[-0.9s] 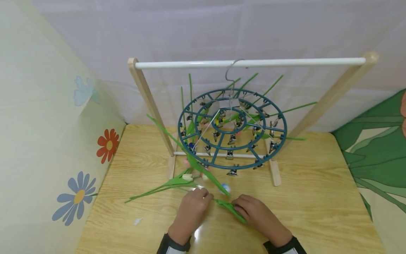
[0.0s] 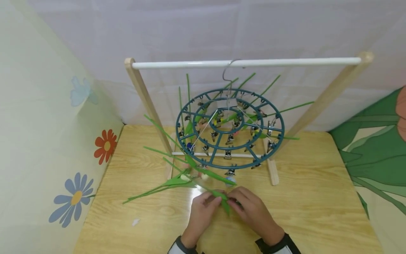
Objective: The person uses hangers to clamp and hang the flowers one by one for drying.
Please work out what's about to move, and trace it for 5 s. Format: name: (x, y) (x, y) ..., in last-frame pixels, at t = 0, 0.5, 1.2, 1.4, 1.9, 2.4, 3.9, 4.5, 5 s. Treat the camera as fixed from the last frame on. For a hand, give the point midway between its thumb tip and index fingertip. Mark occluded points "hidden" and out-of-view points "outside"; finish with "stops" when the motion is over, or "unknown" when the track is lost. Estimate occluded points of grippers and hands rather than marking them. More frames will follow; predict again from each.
light blue artificial tulip: (211, 192) (206, 192) (196, 197) (200, 195) (207, 176) (209, 170) (214, 171) stops
white artificial tulip: (160, 187) (160, 187) (160, 187) (160, 187) (160, 187) (160, 187) (160, 187) (162, 192) (169, 189)
left hand: (231, 196) (227, 197) (218, 195) (220, 192) (225, 179) (232, 177) (176, 187) (169, 193) (176, 188)
right hand: (235, 201) (245, 178) (238, 174) (237, 175) (237, 179) (236, 179) (278, 174) (280, 179) (275, 185)

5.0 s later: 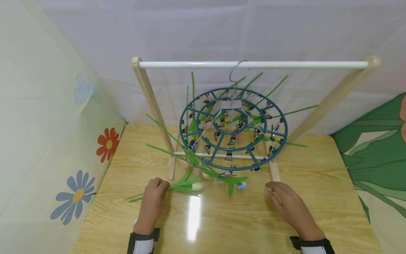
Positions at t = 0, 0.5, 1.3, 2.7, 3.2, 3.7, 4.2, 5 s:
white artificial tulip: (169, 188) (193, 196) (216, 203) (217, 197) (217, 195) (217, 186) (215, 180) (215, 177)
left hand: (176, 188) (198, 196) (225, 203) (233, 199) (232, 201) (233, 194) (234, 188) (233, 185)
right hand: (276, 190) (244, 204) (241, 207) (272, 171) (259, 169) (251, 180) (240, 183) (240, 182)

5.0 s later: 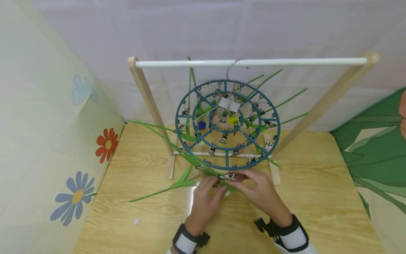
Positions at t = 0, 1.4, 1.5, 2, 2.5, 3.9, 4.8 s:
white artificial tulip: (214, 176) (243, 175) stops
pink artificial tulip: (170, 188) (170, 189) (169, 190) (191, 195) (219, 200) (224, 193) (233, 215)
left hand: (233, 184) (168, 194) (168, 194) (187, 197) (215, 202) (243, 196) (246, 202)
right hand: (240, 180) (285, 178) (285, 179) (266, 186) (253, 204) (250, 199) (273, 153)

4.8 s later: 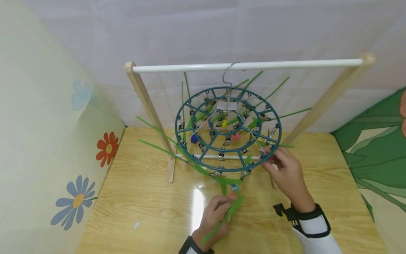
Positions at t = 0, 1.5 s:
pink artificial tulip: (225, 219) (220, 179)
left hand: (241, 205) (243, 180)
right hand: (270, 157) (253, 178)

